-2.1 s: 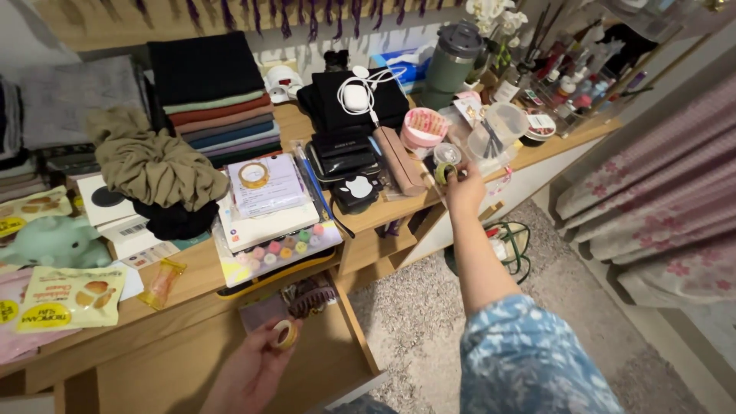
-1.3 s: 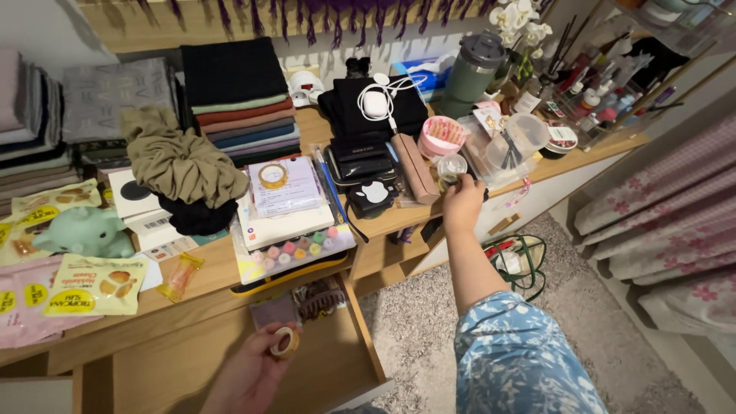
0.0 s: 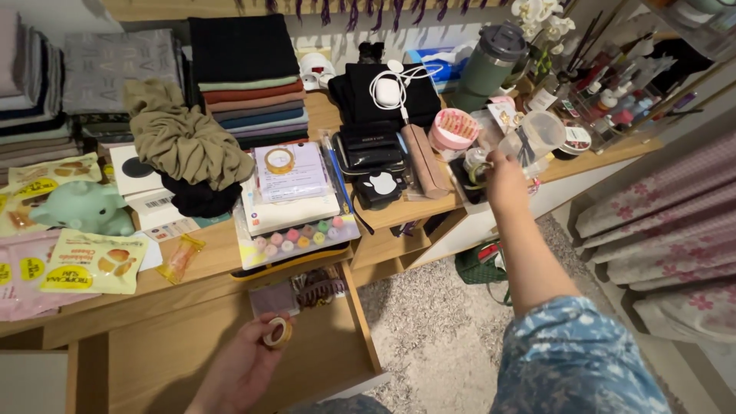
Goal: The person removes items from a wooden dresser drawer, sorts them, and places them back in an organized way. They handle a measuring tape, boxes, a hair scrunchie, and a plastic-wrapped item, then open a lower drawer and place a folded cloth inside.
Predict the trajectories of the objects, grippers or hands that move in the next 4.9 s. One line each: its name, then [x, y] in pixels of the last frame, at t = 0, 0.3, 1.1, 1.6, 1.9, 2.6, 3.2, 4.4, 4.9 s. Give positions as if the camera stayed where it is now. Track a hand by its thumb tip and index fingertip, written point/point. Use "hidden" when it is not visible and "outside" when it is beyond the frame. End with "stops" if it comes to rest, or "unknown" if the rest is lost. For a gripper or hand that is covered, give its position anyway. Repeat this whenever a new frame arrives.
small tape roll with white core: [277, 332] [275, 333] [249, 336] [254, 308] [281, 206] [275, 160] stops
yellow-green measuring tape: [478, 171] [438, 180] [409, 208] [402, 211] stops
bunch of olive and black scrunchies: [191, 155] [191, 155] [191, 155] [191, 155] [191, 155] [191, 155] [191, 155] [311, 85] [423, 118]
left hand: [273, 325]/[280, 316] [269, 326]/[278, 317] [239, 330]/[250, 319] [246, 304]/[246, 284] [203, 321]/[199, 295] [90, 402]/[103, 385] [158, 345]/[174, 337] [106, 363]/[117, 354] [116, 363]/[131, 349]
right hand: [490, 172]/[487, 160] [443, 179]/[445, 178] [417, 208]/[419, 206] [267, 297]/[258, 279] [294, 205]/[290, 199] [284, 237]/[292, 228] [204, 329]/[170, 339] [323, 108]/[339, 82] [441, 160]/[456, 127]

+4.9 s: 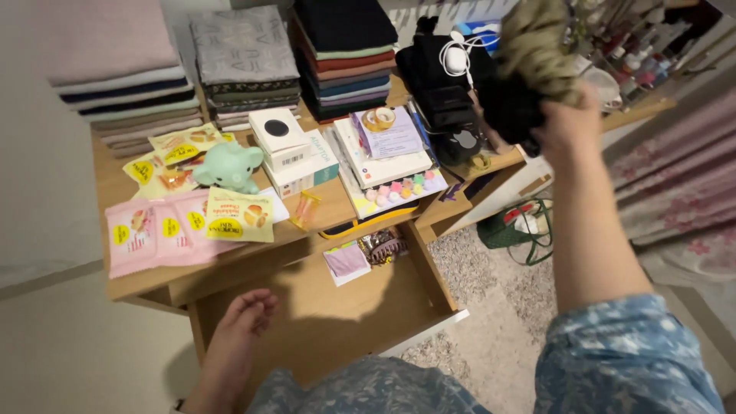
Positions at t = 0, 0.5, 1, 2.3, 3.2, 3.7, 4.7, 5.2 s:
bunch of olive and black scrunchies: [531, 71] [448, 95] [444, 93] [428, 95] stops
white box with black circle: [279, 136] [279, 136] [279, 136] [289, 240] [354, 225] [312, 255] [225, 325] [234, 344]
white and teal adaptor box: [307, 167] [307, 167] [307, 167] [307, 167] [307, 167] [307, 167] [309, 127] [370, 298]
left hand: [260, 306]/[266, 295] [251, 302]/[259, 288] [242, 322]/[246, 308] [316, 284]/[244, 222] [361, 262]/[337, 200] [276, 254]/[286, 244] [174, 317]/[196, 307] [191, 325]/[206, 319]
right hand: [543, 108]/[559, 78] [449, 135]/[449, 99] [431, 117]/[450, 76] [293, 255]/[292, 202] [337, 258]/[333, 200] [316, 278]/[293, 271] [324, 164]/[325, 98] [381, 316]/[372, 276]

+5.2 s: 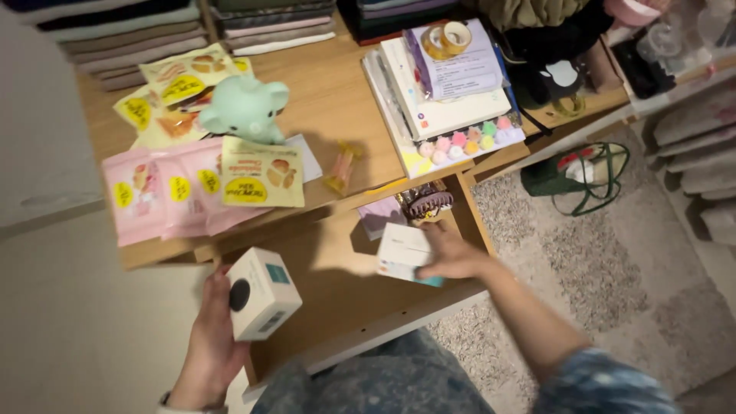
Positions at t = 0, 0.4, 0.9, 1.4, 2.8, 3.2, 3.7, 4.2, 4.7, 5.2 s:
white box with black circle: [262, 294] [247, 346] [256, 360] [265, 362] hidden hidden hidden hidden hidden hidden
white and teal adaptor box: [408, 254] [383, 214] [387, 212] [384, 213] [372, 217] [371, 219] [383, 205] [387, 212] [391, 206] [388, 206]
left hand: [217, 275]/[233, 267] [204, 330]/[219, 324] [213, 353]/[230, 342] [226, 346]/[239, 334] [324, 321]/[325, 322] [317, 323]/[320, 324] [315, 326]/[318, 326] [314, 329]/[319, 333] [314, 328]/[318, 335] [295, 276]/[298, 272]
right hand: [419, 277]/[411, 230] [364, 223]/[405, 205] [362, 218]/[411, 207] [358, 233]/[408, 213] [365, 198]/[399, 182] [369, 208]/[401, 189] [361, 220]/[403, 193] [367, 232]/[405, 219] [367, 226]/[410, 213] [394, 279]/[405, 262]

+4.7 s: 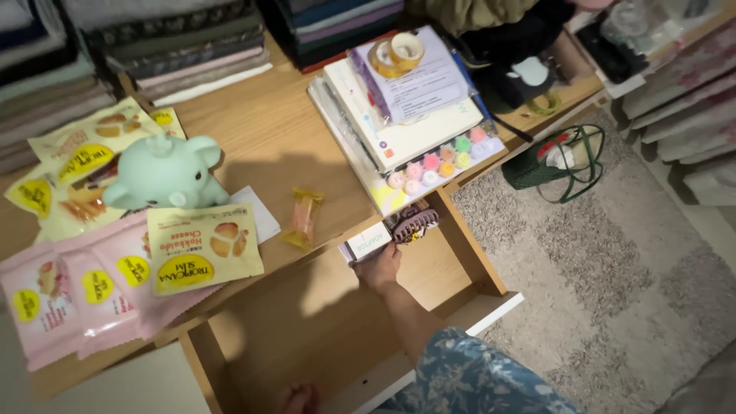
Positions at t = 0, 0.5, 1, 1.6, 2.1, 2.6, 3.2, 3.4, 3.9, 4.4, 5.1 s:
blue pen: hidden hidden hidden [665, 158] [665, 158] [665, 158] [665, 158] [665, 158] [665, 158] [665, 158] [500, 112]
flat pad with plastic-wrapped black cloth: [412, 133] [412, 133] [412, 133] [412, 133] [419, 141] [408, 157] [423, 182] [418, 181] [445, 194] [580, 356] [580, 356]
left hand: [308, 384]/[312, 392] [276, 334]/[280, 328] [278, 308]/[278, 268] [282, 306]/[274, 261] [294, 310]/[296, 281] [309, 313]/[302, 285] [305, 311]/[301, 289] [306, 311]/[302, 293] [304, 312]/[301, 292] [303, 313]/[301, 299] [309, 315]/[307, 301]
right hand: [348, 263]/[391, 241] [382, 327]/[392, 302] [470, 242]/[466, 218] [499, 164]/[487, 161] [477, 164]/[488, 155] [456, 179]/[466, 159] [446, 181]/[455, 165] [441, 181]/[449, 165] [444, 174]/[454, 161] [457, 136]/[464, 121] [462, 112]/[461, 100]

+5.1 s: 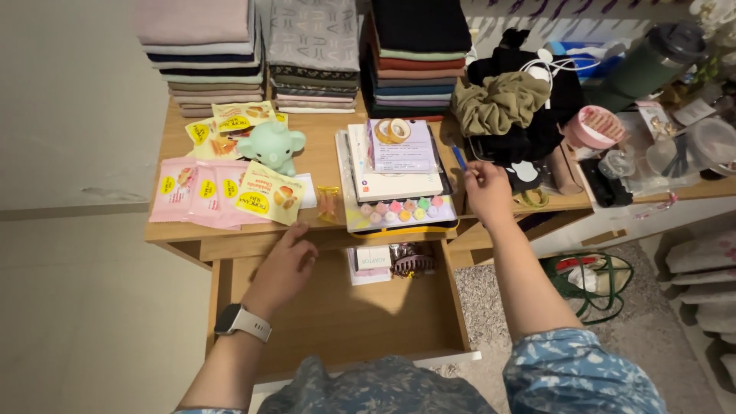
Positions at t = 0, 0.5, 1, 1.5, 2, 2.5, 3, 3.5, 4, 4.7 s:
small tape roll with white core: [399, 129] [399, 129] [401, 132] [398, 127] [396, 136] [420, 138] [454, 148] [473, 166] [445, 215] [451, 190]
yellow clear tape roll: [386, 131] [386, 131] [386, 131] [386, 131] [396, 140] [418, 142] [454, 150] [470, 168] [441, 218] [451, 195]
white LED strip box with purple packet: [398, 159] [398, 159] [398, 159] [398, 159] [383, 159] [394, 157] [409, 151] [421, 178] [388, 253] [359, 237]
left hand: [313, 264]/[315, 257] [313, 266]/[316, 258] [321, 263]/[320, 254] [358, 198]/[360, 186] [364, 191]/[354, 179] [366, 176]/[358, 180] [387, 142]/[368, 154] [398, 163]/[400, 175] [378, 267]/[370, 244] [318, 254]/[339, 239]
right hand: [467, 175]/[470, 168] [403, 126]/[433, 130] [391, 140]/[425, 134] [389, 113]/[418, 106] [386, 143]/[392, 128] [393, 146]/[410, 133] [425, 142]/[440, 136] [428, 174]/[451, 151] [412, 233]/[424, 202] [448, 202]/[443, 174]

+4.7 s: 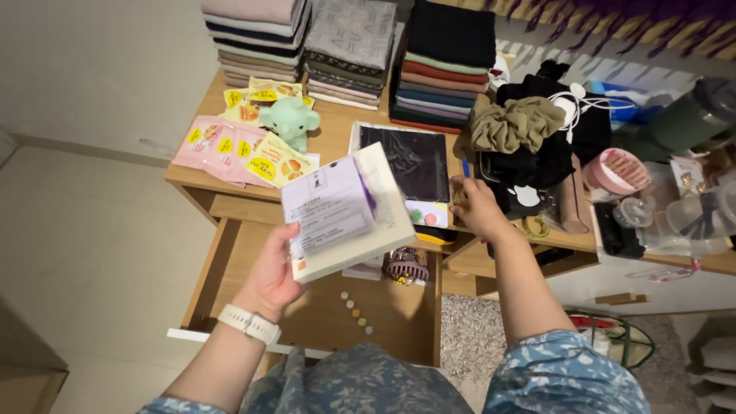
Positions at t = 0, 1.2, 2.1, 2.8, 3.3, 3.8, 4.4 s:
white LED strip box with purple packet: [345, 212] [373, 186] [225, 206] [183, 198] [123, 208] [95, 210] [97, 162]
strip of paint pots, white, orange and yellow: [357, 313] [357, 313] [357, 313] [357, 313] [363, 312] [338, 306] [390, 198]
small square white card: hidden [373, 249] [412, 227] [392, 165] stops
left hand: [305, 217]/[331, 212] [346, 189]/[365, 189] [201, 227]/[224, 217] [143, 212]/[179, 200] [77, 223]/[110, 199] [52, 225]/[88, 210] [40, 176]/[86, 143]
right hand: [453, 210]/[454, 182] [424, 219]/[379, 224] [415, 239]/[418, 243] [422, 184]/[429, 178] [366, 333]/[379, 316] [344, 313]/[351, 317] [409, 211]/[418, 207]

